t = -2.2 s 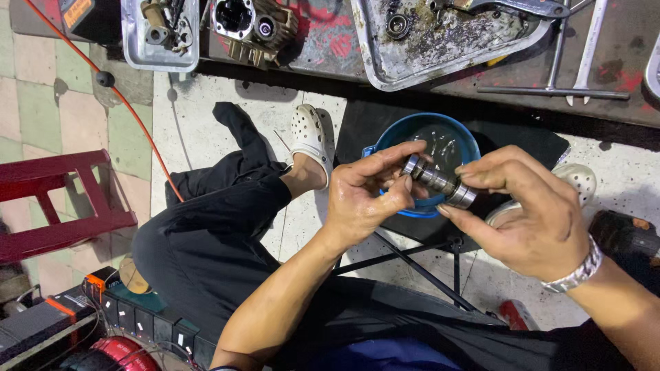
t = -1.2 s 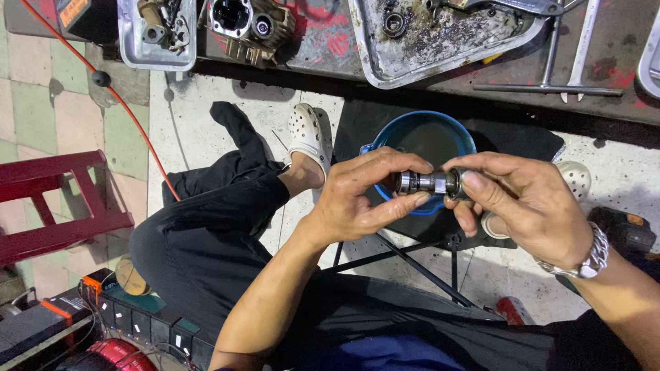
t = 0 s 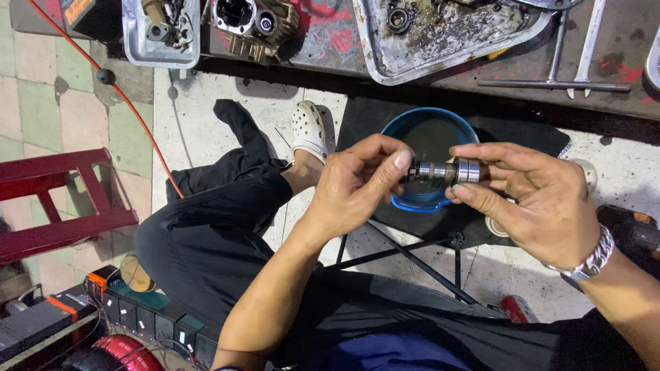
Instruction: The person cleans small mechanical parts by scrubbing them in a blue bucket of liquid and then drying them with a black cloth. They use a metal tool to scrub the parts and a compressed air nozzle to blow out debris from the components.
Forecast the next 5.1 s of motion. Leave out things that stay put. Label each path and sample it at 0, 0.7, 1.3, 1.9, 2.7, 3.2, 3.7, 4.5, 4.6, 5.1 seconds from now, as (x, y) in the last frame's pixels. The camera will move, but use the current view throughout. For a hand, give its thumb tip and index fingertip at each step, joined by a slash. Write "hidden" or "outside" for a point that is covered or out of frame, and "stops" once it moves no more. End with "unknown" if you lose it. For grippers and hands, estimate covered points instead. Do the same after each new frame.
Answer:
steel camshaft with bearings: (441, 171) (444, 166) (444, 158) (439, 185) (427, 161) (402, 170) (289, 149) (231, 138) (231, 138) hidden
black cloth: (229, 162) (229, 162) (229, 162) (229, 162) (229, 162) (229, 162) (229, 162) (229, 162) (184, 146) (199, 153)
metal air blow gun with orange hose: hidden hidden hidden hidden hidden hidden (245, 194) (245, 194) (239, 118) (270, 128)
left hand: (409, 168)/(412, 153) (403, 167)/(409, 151) (406, 167)/(393, 107) (444, 213)/(440, 165) (412, 185)/(407, 151) (418, 198)/(403, 141) (259, 162)/(256, 156) (223, 145)/(209, 140) (219, 149)/(208, 146) (236, 135)/(228, 132)
right hand: (464, 192)/(459, 150) (466, 186)/(462, 151) (472, 179)/(460, 146) (468, 169)/(435, 165) (468, 168)/(449, 134) (417, 171)/(418, 147) (400, 162)/(403, 148) (251, 141)/(248, 127) (251, 136)/(248, 131) (260, 145)/(259, 137)

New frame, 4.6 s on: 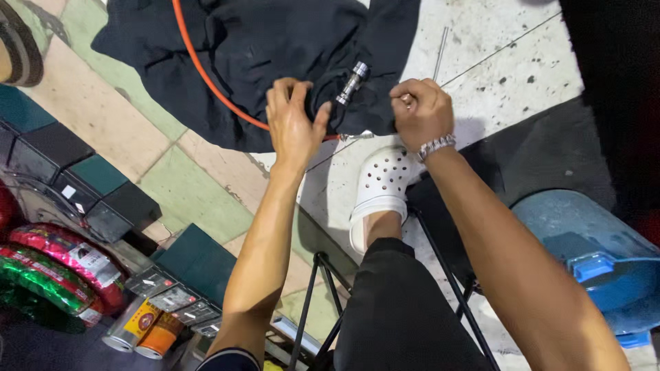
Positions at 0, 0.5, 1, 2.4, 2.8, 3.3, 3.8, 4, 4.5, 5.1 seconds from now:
steel camshaft with bearings: (352, 83) hidden hidden (348, 90) (387, 101) (405, 110) (420, 118) (430, 133) (410, 132) (384, 131)
black cloth: (263, 62) (271, 76) (289, 79) (284, 77) (285, 72) (289, 72) (283, 75) (283, 72) stops
metal air blow gun with orange hose: (431, 88) (436, 115) (441, 117) (425, 123) (413, 112) (442, 111) (456, 116) (462, 116) (410, 123) (415, 127)
left hand: (328, 102)/(308, 80) (380, 98)/(362, 74) (396, 99)/(363, 98) (312, 63)/(360, 68) (369, 95)/(374, 82) (355, 131)/(353, 124) (356, 180)/(355, 164) (344, 140)/(338, 122) (365, 86)/(360, 103) (358, 73)/(354, 105)
right hand: (392, 103)/(395, 91) (391, 122)/(398, 106) (418, 125)/(414, 138) (392, 140)/(398, 121) (378, 127)/(396, 95) (423, 115)/(415, 99) (448, 118)/(431, 106) (445, 119)/(428, 110) (375, 135)/(387, 119) (374, 137)/(391, 119)

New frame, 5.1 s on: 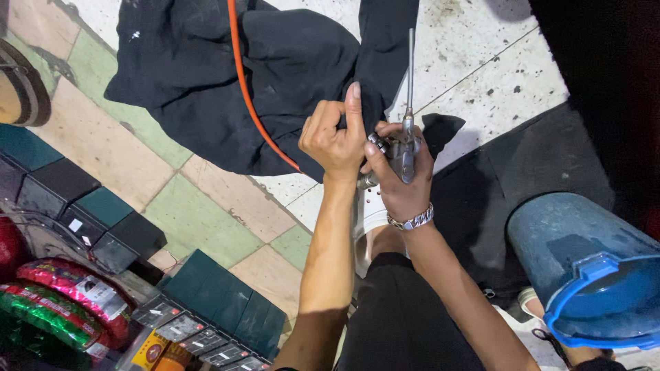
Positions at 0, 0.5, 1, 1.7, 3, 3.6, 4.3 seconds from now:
steel camshaft with bearings: (376, 143) (360, 113) (304, 78) (309, 74) (311, 69) (315, 67) (321, 78)
metal air blow gun with orange hose: (407, 139) (413, 126) (384, 176) (361, 152) (366, 160) (377, 165) (382, 142)
left hand: (350, 87)/(345, 118) (298, 94)/(334, 85) (282, 54)/(299, 52) (287, 45)/(307, 44) (287, 41)/(306, 40) (286, 41)/(313, 36) (294, 44)/(324, 37)
right hand: (366, 149)/(383, 131) (365, 134)/(373, 118) (384, 174)/(366, 163) (348, 147)/(355, 171) (358, 150)/(352, 166) (366, 160)/(365, 185) (363, 132)/(367, 168)

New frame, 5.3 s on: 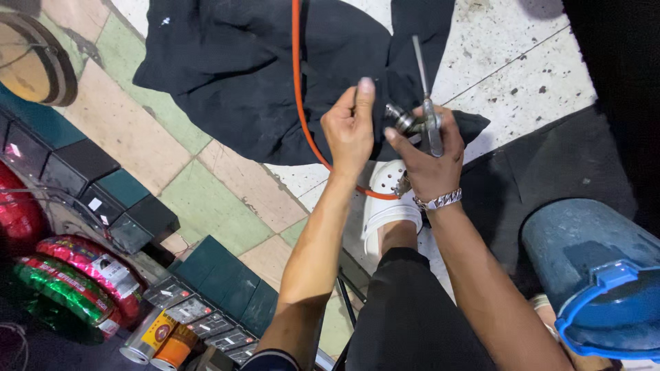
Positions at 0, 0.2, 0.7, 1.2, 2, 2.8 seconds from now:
steel camshaft with bearings: (402, 120) (416, 114) (430, 101) (425, 11) (416, 24) (435, 104)
black cloth: (289, 74) (286, 73) (294, 73) (302, 70) stops
metal air blow gun with orange hose: (431, 121) (443, 117) (458, 117) (431, 105) hidden (490, 150)
left hand: (370, 81)/(371, 91) (384, 82)/(377, 101) (380, 112)/(385, 106) (401, 58)/(382, 32) (418, 14)/(401, 6) (380, 136)/(383, 102)
right hand: (390, 131)/(417, 116) (395, 129)/(420, 108) (435, 117)/(433, 112) (413, 107)/(408, 102) (459, 105)/(493, 78) (426, 110)/(426, 99)

